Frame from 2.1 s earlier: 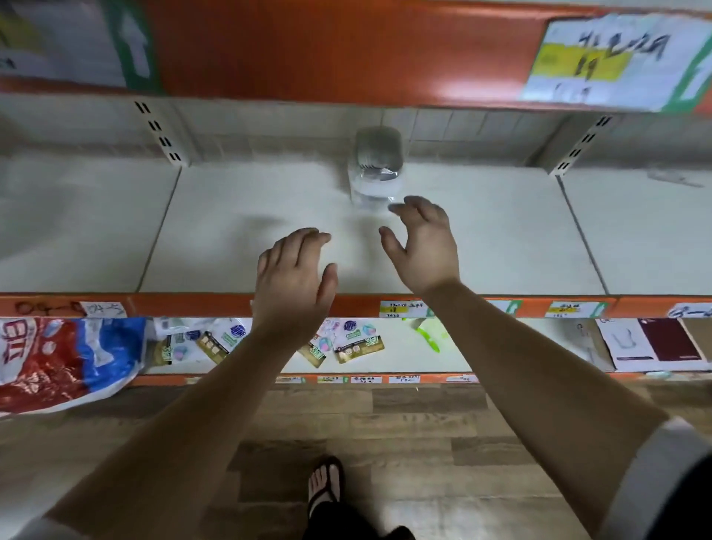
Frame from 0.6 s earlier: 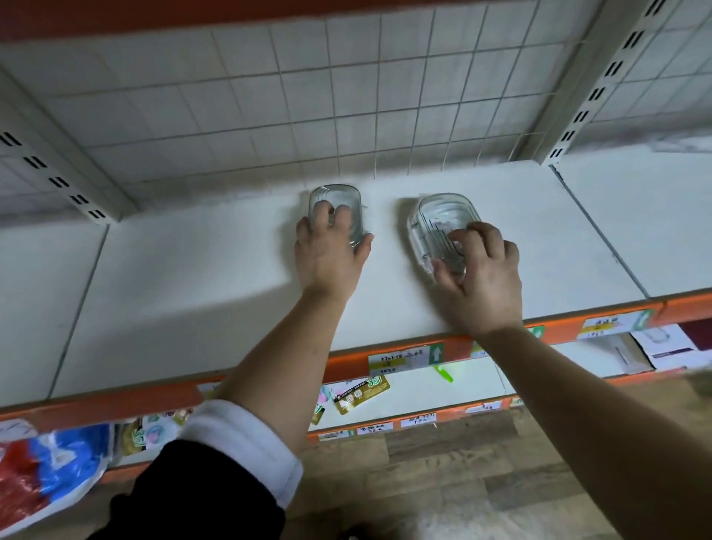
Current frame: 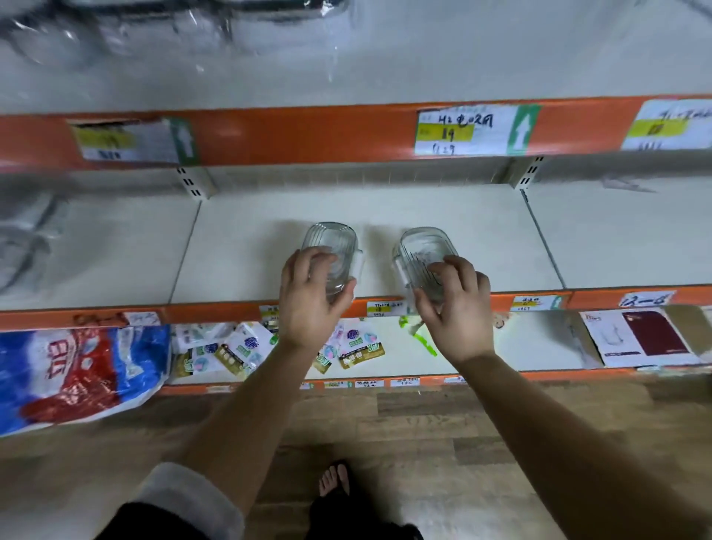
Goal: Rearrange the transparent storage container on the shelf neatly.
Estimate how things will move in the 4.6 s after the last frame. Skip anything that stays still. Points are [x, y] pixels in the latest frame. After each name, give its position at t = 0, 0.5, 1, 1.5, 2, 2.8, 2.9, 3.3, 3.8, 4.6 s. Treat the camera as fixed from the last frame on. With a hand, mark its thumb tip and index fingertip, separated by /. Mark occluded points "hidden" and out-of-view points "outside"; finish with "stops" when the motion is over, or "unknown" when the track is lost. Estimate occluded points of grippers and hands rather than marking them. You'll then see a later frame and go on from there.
clear container with greenish lid: [426, 261] [458, 287] [442, 76] [304, 17] [189, 17] [212, 22] [207, 18] [197, 26] outside outside
clear container with greenish lid: [332, 255] [301, 306] [148, 102] [121, 34] outside outside outside outside stops
left hand: [349, 277]/[332, 263] [339, 345]/[308, 311] [211, 183]/[175, 132] [173, 85]/[127, 46] outside outside outside outside outside/[0, 35] outside
right hand: [420, 292]/[433, 273] [455, 337]/[465, 295] [454, 163]/[474, 112] [374, 53]/[349, 28] [219, 58]/[258, 45] [230, 82]/[262, 41] [225, 70]/[261, 40] [224, 66]/[251, 35] outside outside

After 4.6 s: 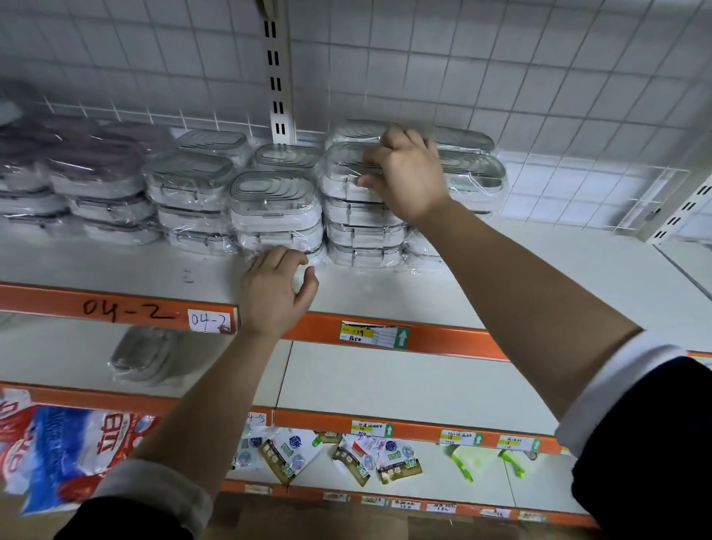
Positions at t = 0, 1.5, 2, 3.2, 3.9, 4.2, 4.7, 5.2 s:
small clear container with gray lid: [141, 351] [141, 351] [141, 351] [204, 365] [258, 415] [341, 449] [558, 414] [589, 318]
small clear container with gray lid: hidden [134, 371] [134, 371] [150, 350] [182, 407] [245, 452] [418, 402] [488, 312]
left hand: [306, 269]/[301, 269] [67, 437]/[75, 408] [74, 405]/[77, 385] [163, 368]/[149, 349] [176, 443]/[176, 413] [245, 505]/[241, 457] [421, 460]/[400, 408] [490, 342]/[474, 310]
right hand: [358, 174]/[367, 152] [170, 440]/[181, 412] [112, 381]/[127, 349] [184, 386]/[203, 369] [235, 444]/[257, 423] [324, 501]/[348, 464] [552, 459]/[576, 422] [597, 334]/[608, 309]

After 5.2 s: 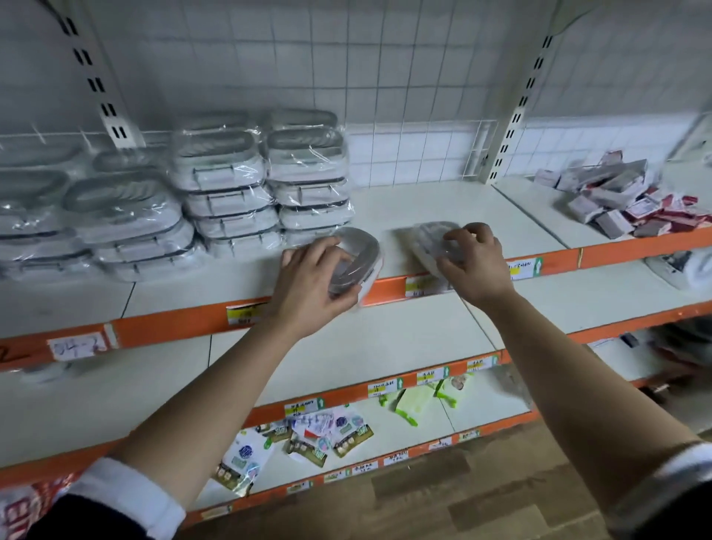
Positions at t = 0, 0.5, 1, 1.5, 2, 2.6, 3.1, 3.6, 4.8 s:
small clear container with gray lid: [438, 249] [461, 220] [457, 211] [454, 211] [454, 213] [384, 173] [367, 170] [375, 172] [375, 172]
small clear container with gray lid: [353, 263] [405, 238] [393, 200] [378, 188] [376, 195] stops
left hand: [356, 287]/[344, 265] [408, 257]/[400, 236] [383, 207]/[396, 188] [392, 194]/[380, 190] [401, 197]/[386, 178] [386, 239]/[371, 244] [387, 241]/[374, 244] [380, 240]/[367, 239] [109, 475]/[109, 453]
right hand: [444, 260]/[449, 239] [468, 236]/[472, 222] [461, 225]/[470, 215] [459, 223]/[465, 213] [456, 223]/[467, 207] [396, 193]/[394, 168] [381, 178]/[377, 169] [389, 176]/[389, 154] [179, 414]/[176, 394]

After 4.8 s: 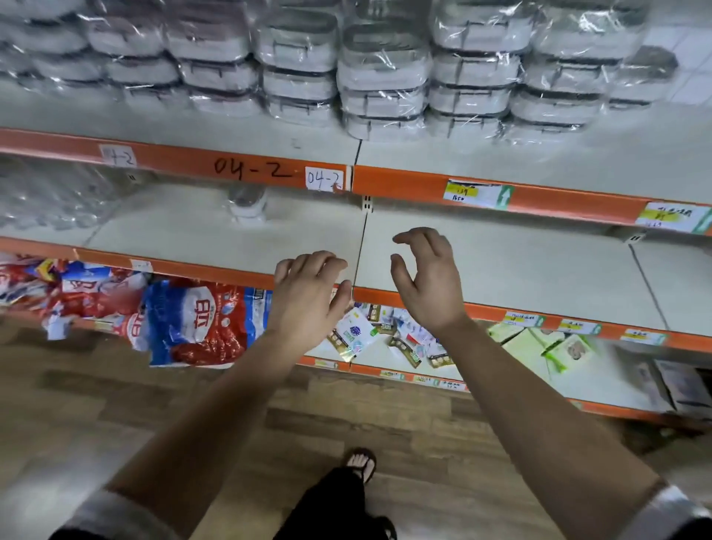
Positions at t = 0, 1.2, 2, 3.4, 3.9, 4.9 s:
small clear container with ribbed gray lid: [246, 198] [226, 189] [248, 210] [327, 272] [640, 319] outside
small clear container with ribbed gray lid: [248, 216] [248, 216] [257, 204] [319, 269] [488, 256] [642, 158]
left hand: [342, 283]/[337, 269] [207, 255]/[210, 247] [240, 229]/[242, 213] [295, 292]/[300, 258] [477, 297]/[474, 241] [642, 180]/[637, 142]
right hand: [398, 257]/[397, 241] [230, 209]/[239, 191] [266, 229]/[281, 220] [354, 299]/[378, 291] [586, 321]/[610, 306] outside

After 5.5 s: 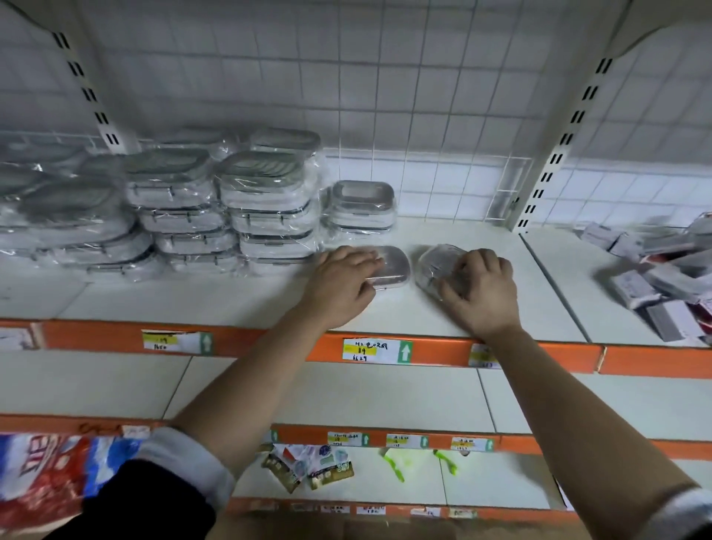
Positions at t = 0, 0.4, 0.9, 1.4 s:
small clear container with ribbed gray lid: [444, 273] [445, 270] [448, 269] [359, 236]
small clear container with ribbed gray lid: [378, 267] [367, 247] [366, 248] [354, 270]
left hand: [372, 281]/[382, 255] [369, 265]/[369, 240] [366, 266]/[365, 243] [310, 287]/[308, 285]
right hand: [440, 284]/[460, 274] [443, 285]/[462, 269] [445, 278]/[464, 265] [366, 250]/[370, 228]

